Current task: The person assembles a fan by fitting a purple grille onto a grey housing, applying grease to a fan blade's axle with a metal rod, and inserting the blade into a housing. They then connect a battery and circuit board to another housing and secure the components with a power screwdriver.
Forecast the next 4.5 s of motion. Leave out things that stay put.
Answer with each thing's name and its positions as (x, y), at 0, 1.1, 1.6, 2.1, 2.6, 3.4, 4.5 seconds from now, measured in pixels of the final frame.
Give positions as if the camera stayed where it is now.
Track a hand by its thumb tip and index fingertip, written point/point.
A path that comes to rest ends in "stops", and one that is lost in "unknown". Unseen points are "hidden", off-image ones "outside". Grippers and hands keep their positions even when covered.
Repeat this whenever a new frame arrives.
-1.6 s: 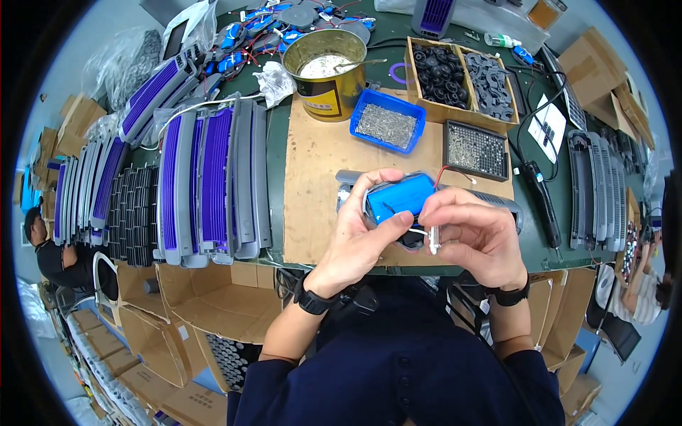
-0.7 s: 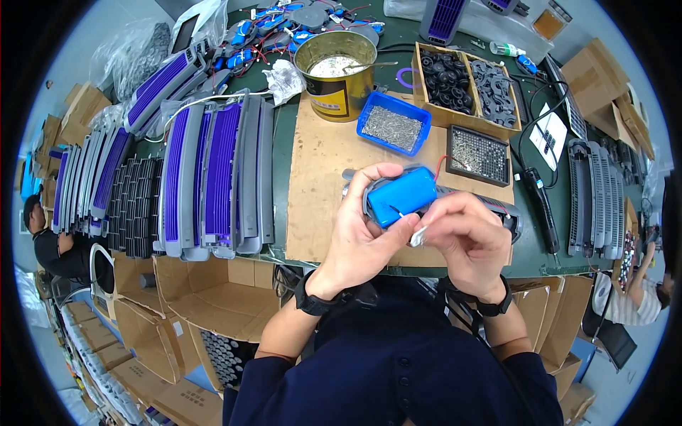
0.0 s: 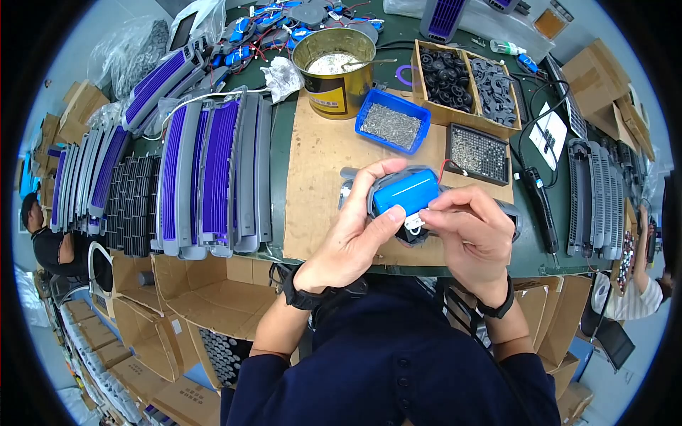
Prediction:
blue battery on grey end cap: (405, 194) (258, 192) (306, 182) (340, 188) (340, 186) (345, 194) (349, 201)
long grey fan housing: (424, 229) (437, 208) (427, 203) (415, 237) stops
left hand: (413, 223)/(396, 160) (268, 199)/(259, 173) (328, 192)/(307, 169) (351, 202)/(329, 179) (353, 203)/(342, 160) (325, 173)/(349, 161) (377, 253)/(355, 173)
right hand: (434, 221)/(426, 214) (366, 229)/(358, 216) (402, 226)/(389, 175) (370, 213)/(377, 191) (376, 180)/(373, 188) (372, 213)/(370, 205) (372, 190)/(347, 188)

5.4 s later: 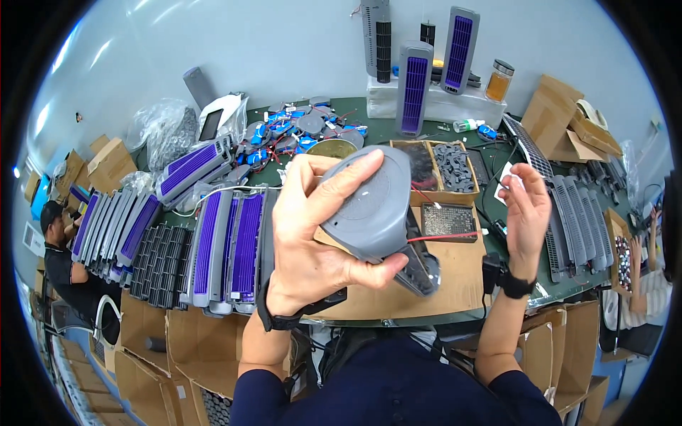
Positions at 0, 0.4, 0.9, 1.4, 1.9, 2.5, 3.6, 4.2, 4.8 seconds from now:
blue battery on grey end cap: (364, 198) (483, 216) (532, 232) (480, 234) (443, 264) (443, 270) (447, 267) (445, 266) (443, 262)
long grey fan housing: (407, 250) (473, 249) (462, 246) (461, 238) (388, 293) (393, 293) (392, 301) (392, 294) (391, 291)
black power screwdriver: hidden hidden hidden (509, 244) (553, 200) (518, 192) (527, 213) (519, 223) (521, 189)
left hand: (394, 260)/(385, 158) (482, 256)/(491, 201) (502, 280)/(510, 193) (462, 265)/(492, 194) (423, 291)/(446, 246) (428, 294)/(446, 254) (432, 294)/(450, 253) (431, 291)/(450, 253) (420, 293)/(431, 239)
right hand: (516, 181)/(516, 165) (483, 226)/(470, 161) (534, 236)/(507, 197) (507, 241)/(520, 217) (578, 193)/(547, 162) (540, 185)/(505, 168) (559, 198)/(504, 160) (542, 209)/(480, 188) (546, 185)/(513, 164)

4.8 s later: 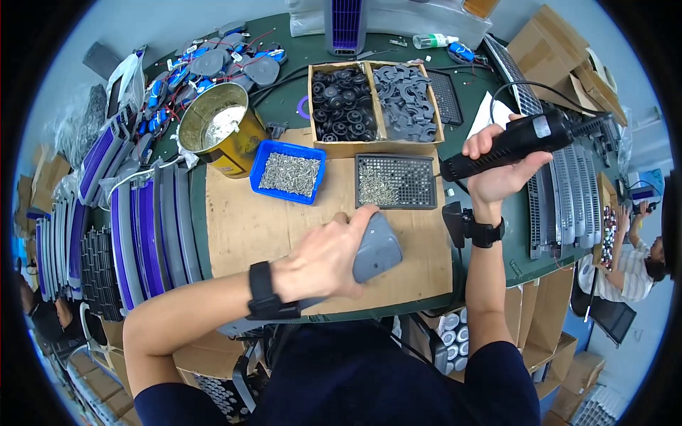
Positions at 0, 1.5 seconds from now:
blue battery on grey end cap: (386, 245) (334, 319)
long grey fan housing: (314, 290) (316, 342)
black power screwdriver: (509, 144) (547, 174)
left hand: (353, 288)/(369, 210) (329, 364)/(331, 278)
right hand: (555, 162)/(504, 112) (604, 218)/(564, 128)

